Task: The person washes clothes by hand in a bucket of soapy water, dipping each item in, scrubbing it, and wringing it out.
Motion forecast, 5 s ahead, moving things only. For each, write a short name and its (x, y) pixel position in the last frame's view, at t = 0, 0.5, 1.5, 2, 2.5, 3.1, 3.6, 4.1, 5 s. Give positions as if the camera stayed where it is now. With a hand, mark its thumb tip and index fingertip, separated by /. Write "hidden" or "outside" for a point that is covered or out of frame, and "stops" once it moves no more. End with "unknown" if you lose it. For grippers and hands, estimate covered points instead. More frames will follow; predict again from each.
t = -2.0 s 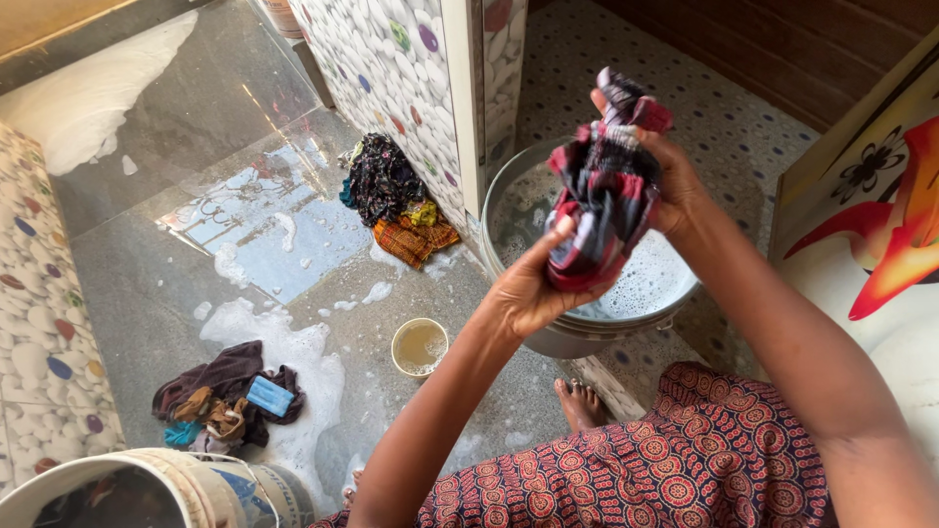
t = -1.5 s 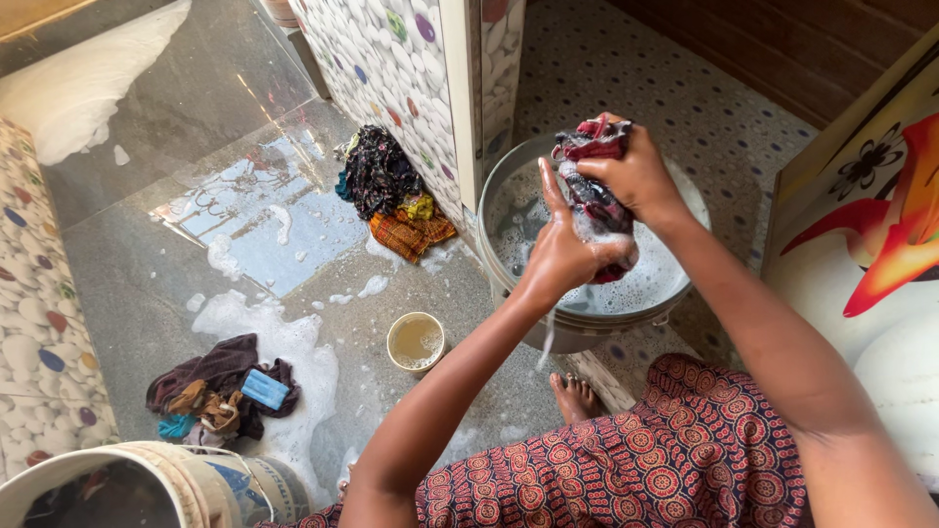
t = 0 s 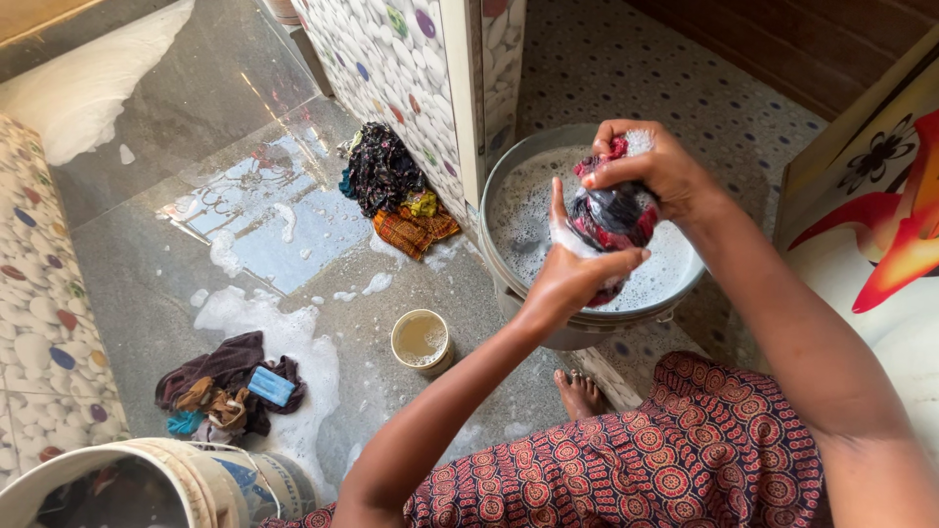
red, black and grey striped cloth: (612, 213) (594, 202) (422, 222) (417, 278) (381, 172) (394, 137) (402, 169) stops
yellow cloth: (421, 204) (421, 204) (421, 204) (421, 204) (421, 204) (421, 204) (419, 192) (444, 240) (472, 317)
orange patterned garment: (415, 230) (415, 230) (415, 230) (415, 230) (415, 230) (415, 230) (414, 214) (434, 244) (485, 336)
left hand: (638, 256)/(536, 189) (610, 245)/(553, 168) (470, 249)/(411, 211) (433, 298)/(387, 273) (439, 305)/(406, 292) (438, 310)/(405, 298) (440, 313)/(408, 300) (437, 310)/(407, 297) (427, 314)/(417, 296)
right hand: (594, 179)/(608, 160) (583, 161)/(592, 161) (424, 241)/(425, 153) (433, 269)/(454, 263) (403, 173)/(418, 170) (418, 187)/(410, 180) (432, 230)/(440, 208) (468, 277)/(466, 265) (497, 325)/(488, 309)

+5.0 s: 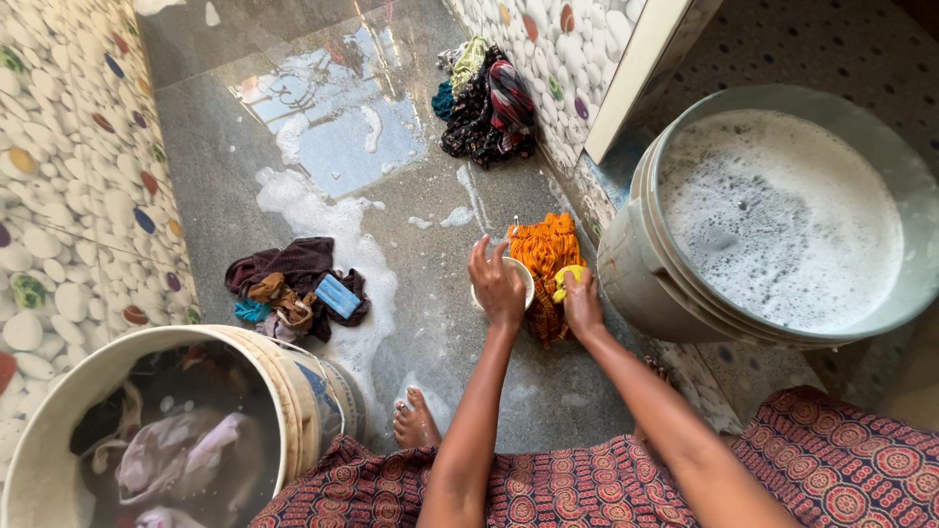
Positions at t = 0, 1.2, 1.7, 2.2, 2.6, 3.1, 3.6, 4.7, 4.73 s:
yellow cloth: (568, 280) outside outside outside (892, 300) (884, 282) (869, 219) (886, 204) (924, 194)
left hand: (510, 265)/(505, 244) (720, 207)/(708, 206) (680, 167)/(658, 165) (750, 194)/(729, 171) (748, 228)/(715, 209) (709, 139)/(690, 153) (686, 189)/(704, 172) (715, 184)/(754, 119) (734, 176)/(773, 104)
right hand: (574, 291)/(568, 272) (906, 114)/(903, 101) outside/(937, 113) (908, 146)/(897, 183) (833, 271)/(842, 276) (805, 275)/(783, 232) (868, 234)/(837, 156) (898, 188)/(865, 121) (925, 178)/(899, 105)

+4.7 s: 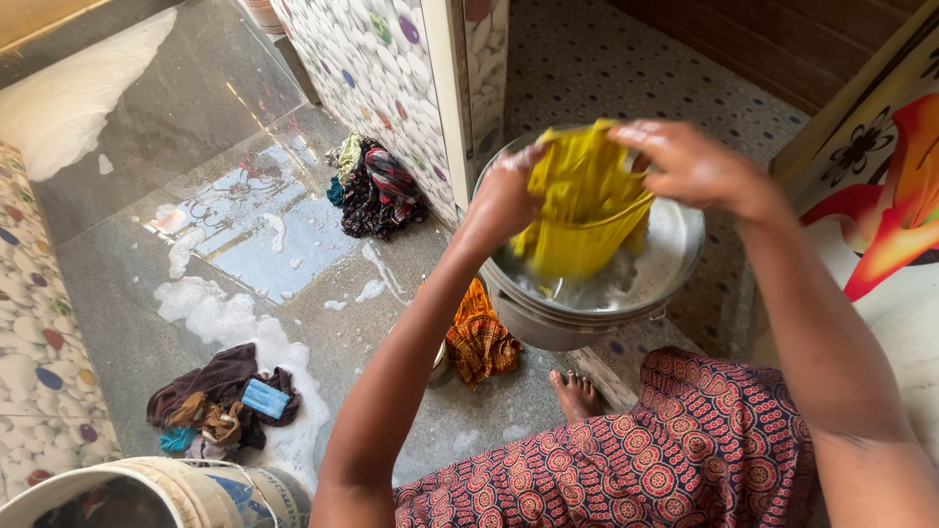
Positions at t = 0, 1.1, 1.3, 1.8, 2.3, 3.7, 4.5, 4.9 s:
yellow cloth: (578, 198) (558, 228) (555, 233) (552, 260) hidden (579, 195) (579, 197) (557, 189)
left hand: (528, 203)/(539, 146) (530, 280)/(523, 269) (516, 234)/(527, 217) (538, 216)/(532, 175) (552, 246)/(529, 202) (598, 257)/(529, 177) (592, 176)/(582, 142) (491, 195)/(487, 174)
right hand: (648, 175)/(609, 131) (570, 273)/(568, 268) (581, 233)/(555, 199) (554, 247)/(541, 221) (559, 264)/(546, 258) (608, 150)/(604, 141) (601, 243)/(571, 180) (579, 209)/(573, 161)

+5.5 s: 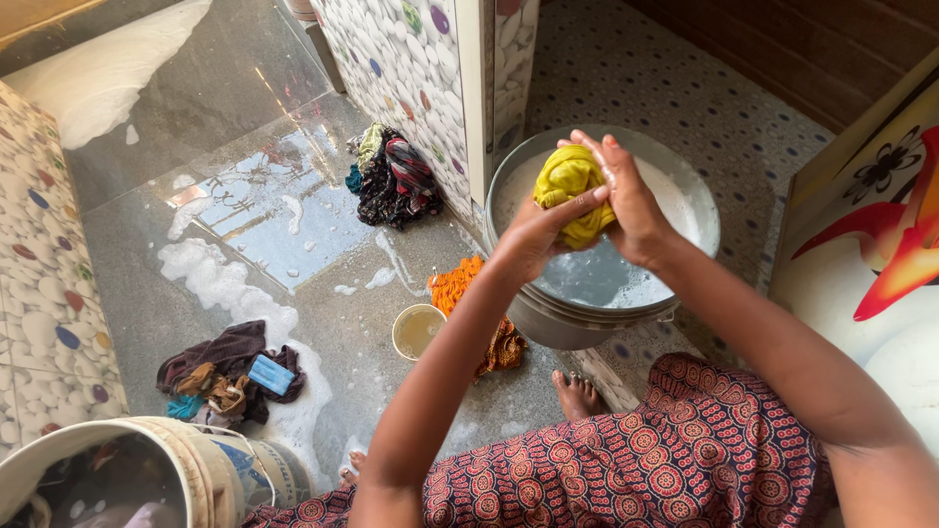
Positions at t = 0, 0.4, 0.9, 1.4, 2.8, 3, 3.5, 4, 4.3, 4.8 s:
yellow cloth: (572, 191) (555, 204) (567, 212) (596, 187) (536, 217) (439, 219) (399, 301) (400, 231) (399, 130) (403, 138)
left hand: (596, 197)/(584, 179) (572, 223)/(576, 210) (567, 226)/(559, 209) (581, 166)/(602, 131) (551, 201)/(569, 162) (477, 226)/(431, 193) (434, 299)/(411, 312) (432, 240)/(416, 258) (425, 157)/(411, 167) (496, 296)/(475, 269)
right hand: (610, 151)/(574, 143) (577, 232)/(552, 170) (570, 206)/(567, 167) (573, 199)/(588, 178) (538, 246)/(544, 197) (523, 250)/(522, 185) (504, 279)/(501, 258) (511, 287)/(509, 264) (509, 294)/(508, 272) (501, 287)/(501, 266)

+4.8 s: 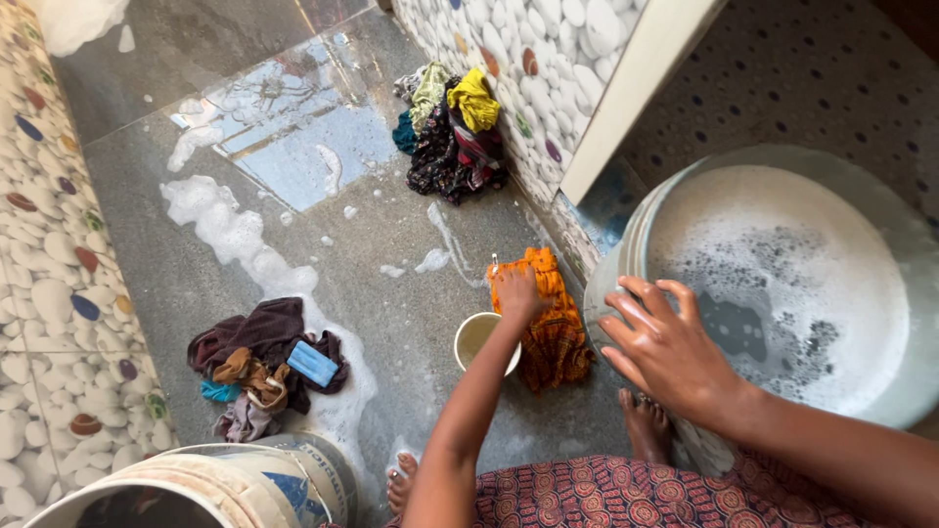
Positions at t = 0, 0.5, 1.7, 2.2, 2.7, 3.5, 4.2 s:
orange patterned garment: (546, 318) (548, 325) outside (813, 292) outside (854, 342) (748, 293)
left hand: (549, 299)/(526, 265) (537, 304)/(513, 287) (815, 163)/(842, 93) (756, 338)/(783, 280) (861, 383)/(794, 264) (745, 316)/(744, 262) (648, 279)/(651, 251)
right hand: (609, 354)/(606, 321) (605, 362)/(606, 332) outside/(930, 53) (872, 176)/(861, 155) outside outside/(914, 232) (776, 285)/(723, 249)

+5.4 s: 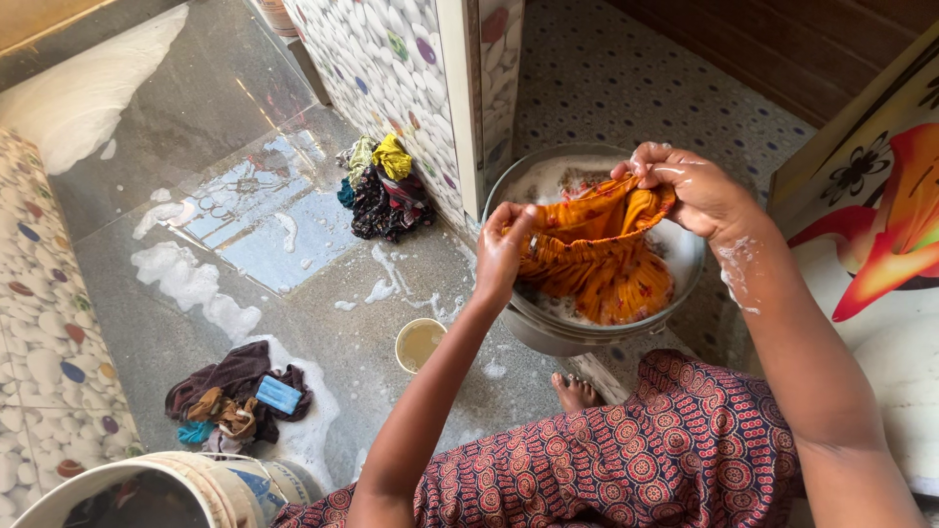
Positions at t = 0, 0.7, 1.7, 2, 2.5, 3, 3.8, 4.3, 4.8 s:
orange patterned garment: (599, 246) (608, 258) (584, 253) (577, 252) (598, 131) (573, 200) (523, 221) (559, 275) (577, 153)
left hand: (534, 220)/(537, 221) (538, 290)/(547, 280) (542, 272)/(546, 268) (512, 249)/(520, 249) (526, 119)/(531, 101) (525, 192)/(515, 180) (547, 279)/(544, 273) (526, 256)/(524, 258) (520, 135)/(528, 118)
right hand: (642, 174)/(639, 170) (625, 241)/(608, 204) (577, 280)/(553, 262) (603, 236)/(572, 219) (678, 103)/(650, 35) (616, 247)/(614, 128) (560, 293)/(555, 262) (575, 253)/(553, 235) (690, 58)/(657, 35)

